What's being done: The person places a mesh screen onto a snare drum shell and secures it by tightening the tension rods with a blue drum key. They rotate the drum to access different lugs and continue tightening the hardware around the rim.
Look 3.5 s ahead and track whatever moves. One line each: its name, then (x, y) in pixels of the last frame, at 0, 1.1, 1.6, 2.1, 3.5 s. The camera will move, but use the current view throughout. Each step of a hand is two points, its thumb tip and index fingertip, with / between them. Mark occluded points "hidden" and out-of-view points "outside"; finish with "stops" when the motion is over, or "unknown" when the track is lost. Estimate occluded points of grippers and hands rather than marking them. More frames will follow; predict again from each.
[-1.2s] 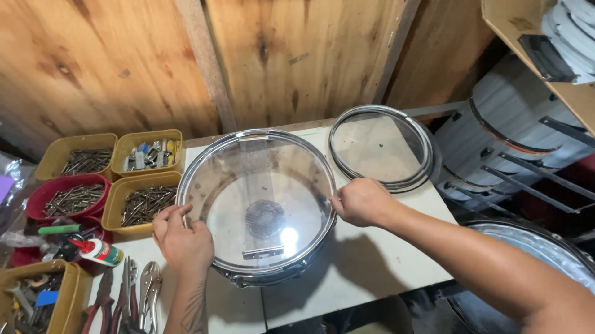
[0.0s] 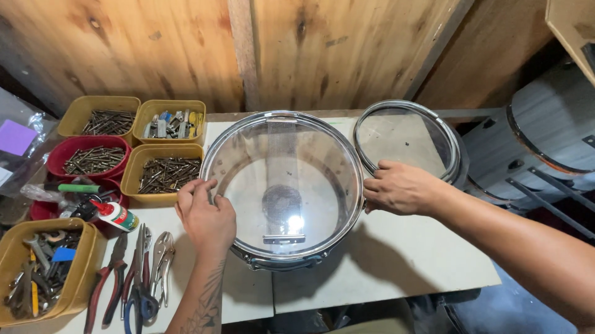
right hand: (363, 214)/(373, 197) (376, 212)/(360, 193) (377, 212)/(363, 194) (358, 210)/(375, 200) (381, 197)/(366, 193)

